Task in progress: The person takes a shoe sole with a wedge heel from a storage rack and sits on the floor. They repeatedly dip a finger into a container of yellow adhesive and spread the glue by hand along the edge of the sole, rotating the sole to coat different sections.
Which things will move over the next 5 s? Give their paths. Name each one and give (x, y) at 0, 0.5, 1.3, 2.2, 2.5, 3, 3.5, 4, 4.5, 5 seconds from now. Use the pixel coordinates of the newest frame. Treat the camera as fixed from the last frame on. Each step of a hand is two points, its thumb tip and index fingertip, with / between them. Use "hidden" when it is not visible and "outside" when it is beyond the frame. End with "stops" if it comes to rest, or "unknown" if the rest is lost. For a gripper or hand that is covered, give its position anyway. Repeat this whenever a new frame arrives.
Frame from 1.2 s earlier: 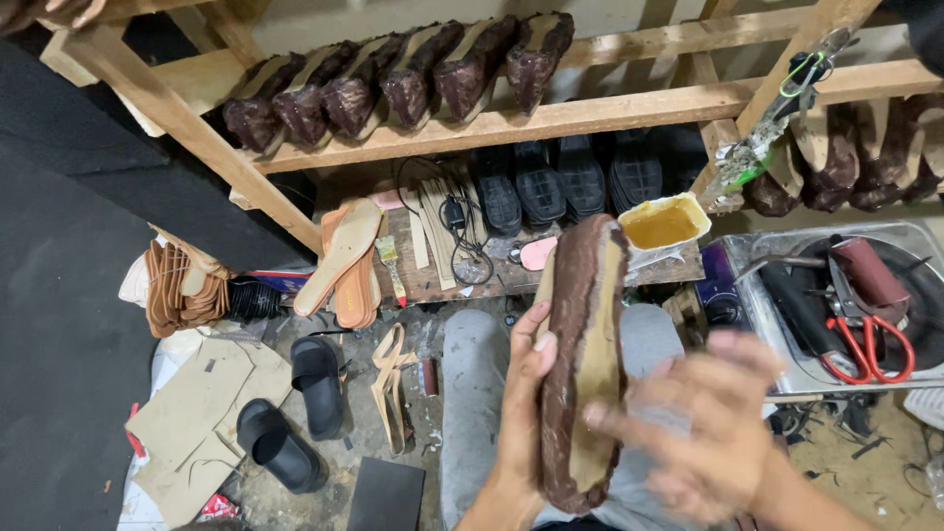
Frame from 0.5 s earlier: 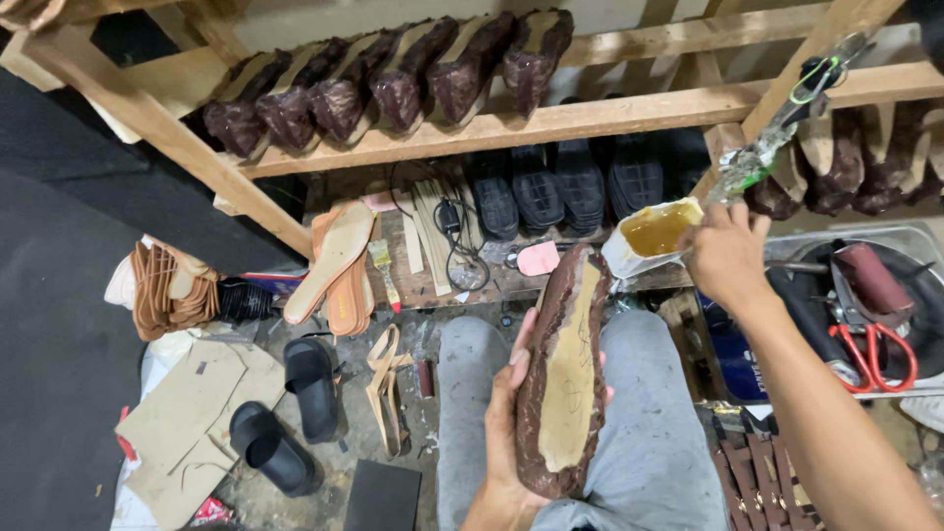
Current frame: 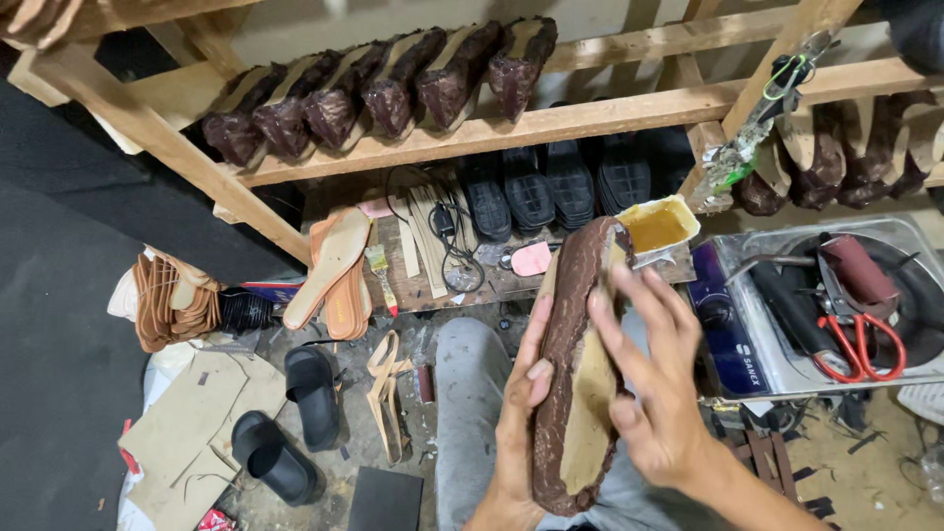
brown wedge-heel shoe sole: (581, 369) (584, 405) (593, 413) (586, 416) (583, 423) (583, 434) (625, 391) (538, 357) (546, 344) (591, 370)
left hand: (533, 365)/(550, 297) (534, 409)/(552, 318) (545, 416)/(564, 318) (536, 403)/(560, 326) (537, 407)/(563, 325) (539, 419)/(570, 335) (558, 524)/(567, 371) (568, 410)/(491, 322) (589, 390)/(508, 330) (619, 418)/(555, 375)
right hand: (628, 400)/(595, 311) (649, 432)/(610, 353) (650, 499)/(597, 411) outside/(575, 460) outside/(571, 478) outside (777, 298)/(717, 267) (671, 249)/(669, 201) (669, 232)/(652, 232) (635, 444)/(586, 331)

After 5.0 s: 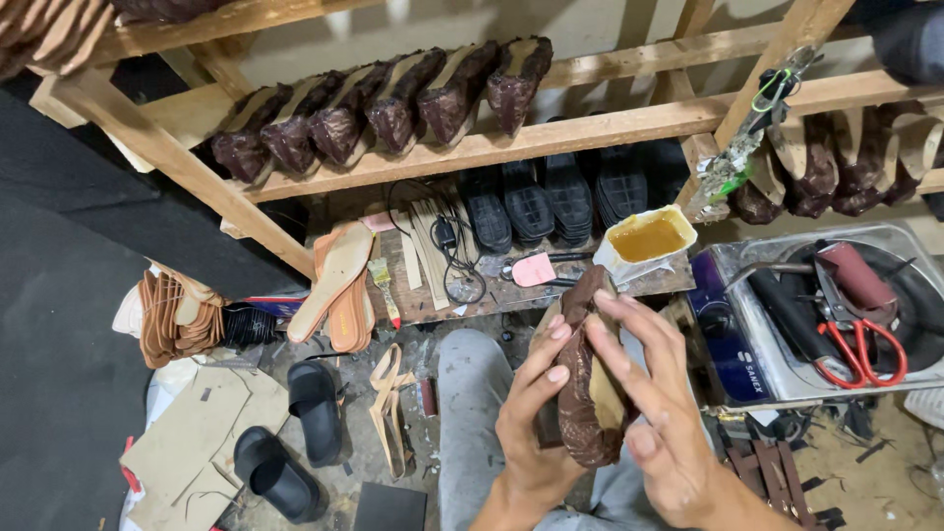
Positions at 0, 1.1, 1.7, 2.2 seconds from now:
brown wedge-heel shoe sole: (594, 369) (611, 412) (621, 417) (619, 414)
left hand: (622, 417)/(559, 373) (657, 459)/(592, 410) (659, 465)/(593, 401) (652, 459)/(593, 392)
right hand: (638, 434)/(588, 330) (735, 510)/(643, 421) (725, 524)/(640, 429) (708, 506)/(634, 426)

